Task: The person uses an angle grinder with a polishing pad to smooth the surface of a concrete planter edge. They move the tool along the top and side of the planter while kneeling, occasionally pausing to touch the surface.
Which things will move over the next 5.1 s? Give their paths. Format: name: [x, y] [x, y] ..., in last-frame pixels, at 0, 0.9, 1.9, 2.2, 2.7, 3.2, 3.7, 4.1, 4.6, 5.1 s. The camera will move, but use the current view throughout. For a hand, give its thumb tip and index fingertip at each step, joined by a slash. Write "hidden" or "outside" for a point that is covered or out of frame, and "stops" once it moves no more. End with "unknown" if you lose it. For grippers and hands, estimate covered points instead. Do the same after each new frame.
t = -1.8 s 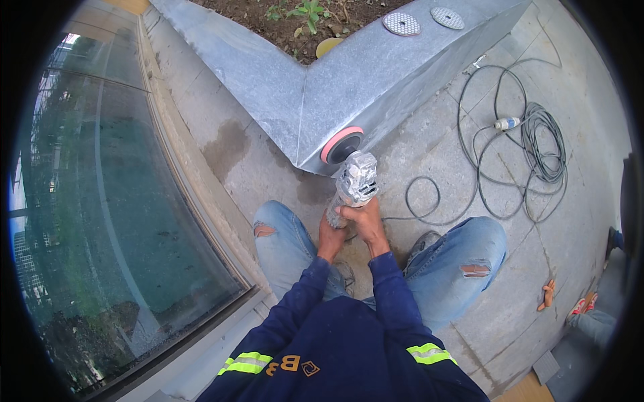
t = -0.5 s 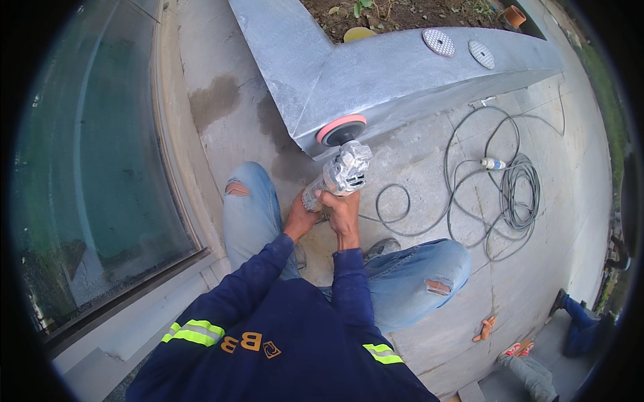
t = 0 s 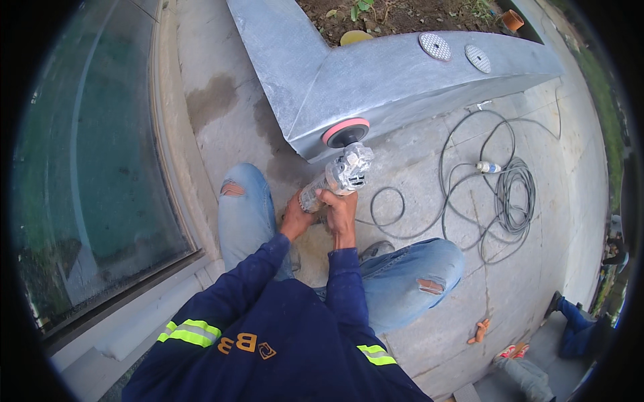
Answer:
angle grinder with pink polishing pad: [342, 174] [342, 169] [334, 162] [337, 161] [329, 161] [342, 159] [341, 160] [342, 160] [355, 158] [359, 160]
left hand: [319, 210]/[313, 191] [320, 205]/[315, 186] [317, 203]/[315, 184] [318, 201]/[315, 183] [318, 202]/[315, 183] [323, 199]/[321, 183] [324, 199]/[323, 183] [321, 200]/[321, 182] stops
right hand: [320, 193]/[327, 175] [322, 190]/[330, 171] [320, 184]/[332, 162] [321, 184]/[334, 159] [320, 183]/[333, 161] [325, 182]/[338, 159] [325, 183]/[338, 158] [326, 185]/[338, 161] [333, 182]/[343, 160] [336, 180]/[346, 161]

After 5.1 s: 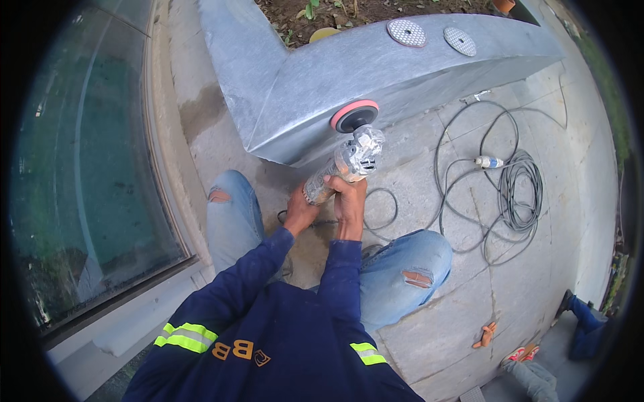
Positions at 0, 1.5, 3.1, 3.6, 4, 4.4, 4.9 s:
angle grinder with pink polishing pad: [353, 159] [357, 150] [358, 141] [367, 140] [373, 143] [373, 140] [359, 133]
left hand: [319, 199]/[315, 180] [326, 200]/[322, 179] [324, 188]/[320, 169] [327, 190]/[317, 170] [330, 194]/[320, 176] [330, 193]/[320, 171] [324, 186]/[313, 165]
right hand: [328, 178]/[338, 158] [333, 177]/[341, 153] [344, 154]/[355, 137] [353, 146]/[361, 137] [358, 147]/[365, 140] [363, 143]/[369, 134] [351, 140]/[359, 130]

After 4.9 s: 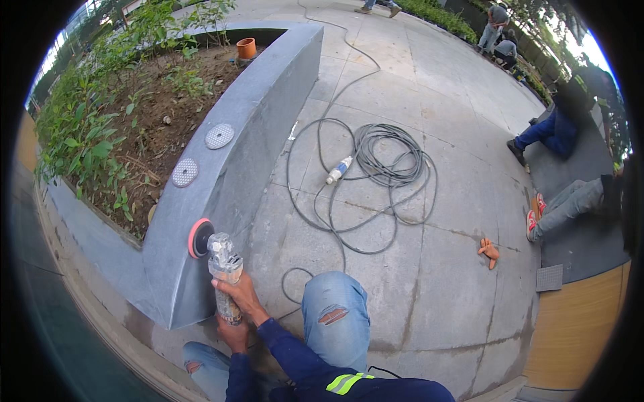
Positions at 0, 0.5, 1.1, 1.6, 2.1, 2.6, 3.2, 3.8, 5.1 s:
angle grinder with pink polishing pad: [224, 263] [231, 252] [235, 251] [236, 245] [232, 258] [229, 266] [227, 275] [215, 299] [258, 258]
left hand: [243, 313]/[224, 306] [245, 309]/[228, 303] [250, 308]/[232, 303] [249, 306]/[231, 299] [248, 315]/[231, 307] [245, 321]/[229, 316] [243, 329]/[227, 322] [240, 340]/[221, 332] [296, 335]/[275, 324]
right hand: [215, 281]/[218, 266] [221, 270]/[224, 258] [224, 268]/[228, 255] [225, 261]/[228, 249] [221, 276]/[223, 263] [217, 287]/[220, 272] [214, 297]/[217, 281] [203, 321]/[207, 301] [236, 302]/[247, 271]

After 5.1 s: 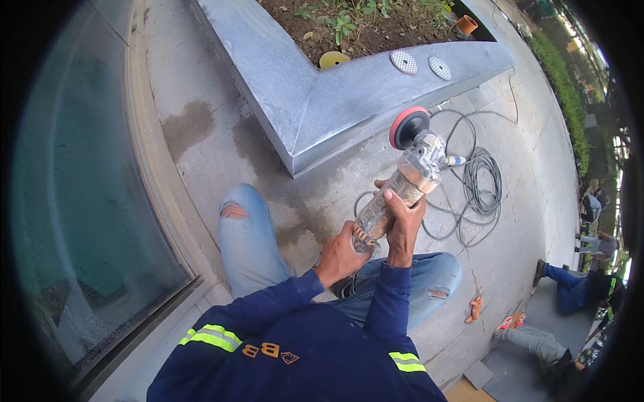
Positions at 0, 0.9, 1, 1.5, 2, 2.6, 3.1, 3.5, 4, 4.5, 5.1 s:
angle grinder with pink polishing pad: [414, 173] [385, 183] [369, 187] [369, 187] [366, 183] [367, 188] [400, 157] [386, 169] [375, 170] [436, 132] [433, 136]
left hand: [372, 250]/[358, 228] [298, 33]/[289, 15] [285, 52]/[297, 33] [302, 52]/[283, 31] [304, 50]/[284, 25] [303, 46]/[281, 24] [303, 47]/[281, 23] [298, 47]/[277, 24] [297, 50]/[283, 23] [303, 51]/[287, 24] [297, 50]/[284, 22]
right hand: [386, 191]/[399, 174] [374, 222]/[392, 183] [360, 219]/[381, 185] [360, 220]/[379, 191] [356, 221]/[378, 184] [358, 227]/[377, 189] [388, 191]/[404, 161] [379, 201]/[394, 171] [372, 203]/[386, 170] [426, 157]/[436, 142] [424, 161]/[433, 148]

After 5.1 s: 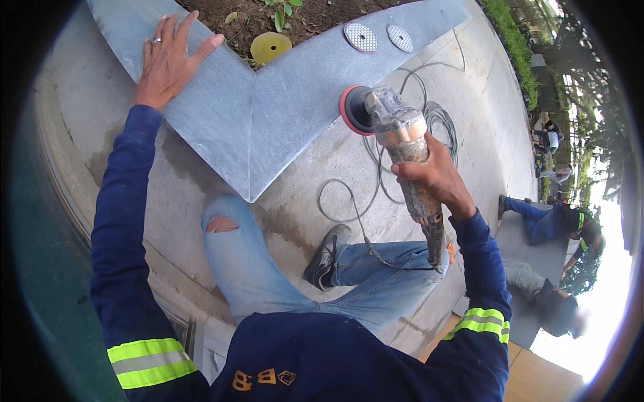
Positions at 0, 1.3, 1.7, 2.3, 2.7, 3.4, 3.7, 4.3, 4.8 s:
angle grinder with pink polishing pad: [401, 133] [391, 141] [402, 127] [429, 106] [401, 133] [405, 127] [404, 122] [368, 163] [368, 160]
right hand: [397, 170]/[399, 142] [391, 177]/[390, 145] [401, 161]/[399, 132] [423, 129]/[420, 116] [401, 167]/[398, 137] [406, 163]/[402, 134] [402, 155]/[401, 129] [367, 207]/[372, 163] [365, 206]/[370, 164]

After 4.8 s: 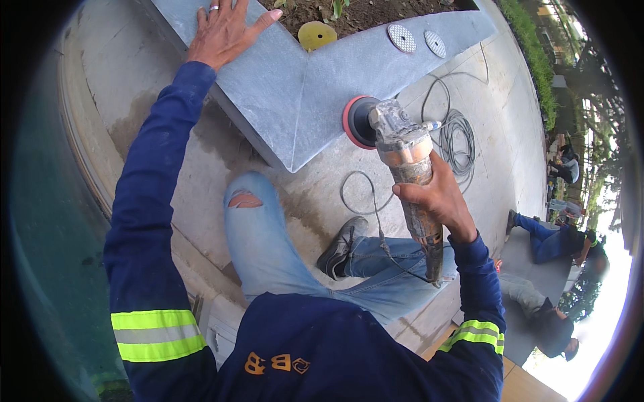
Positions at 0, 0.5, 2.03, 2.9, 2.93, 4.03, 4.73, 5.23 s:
angle grinder with pink polishing pad: [404, 149] [379, 166] [322, 204] [344, 190] [349, 185] [345, 187] [375, 173] [376, 182]
left hand: [272, 18]/outside [267, 18]/outside [272, 41]/[245, 15] [265, 43]/[242, 18] [264, 43]/[241, 16] [271, 40]/[243, 13] stops
right hand: [400, 189]/[404, 154] [378, 207]/[384, 160] [309, 231]/[324, 201] [329, 216]/[342, 185] [332, 212]/[346, 182] [330, 217]/[344, 189] [360, 200]/[372, 172] [364, 215]/[375, 184]

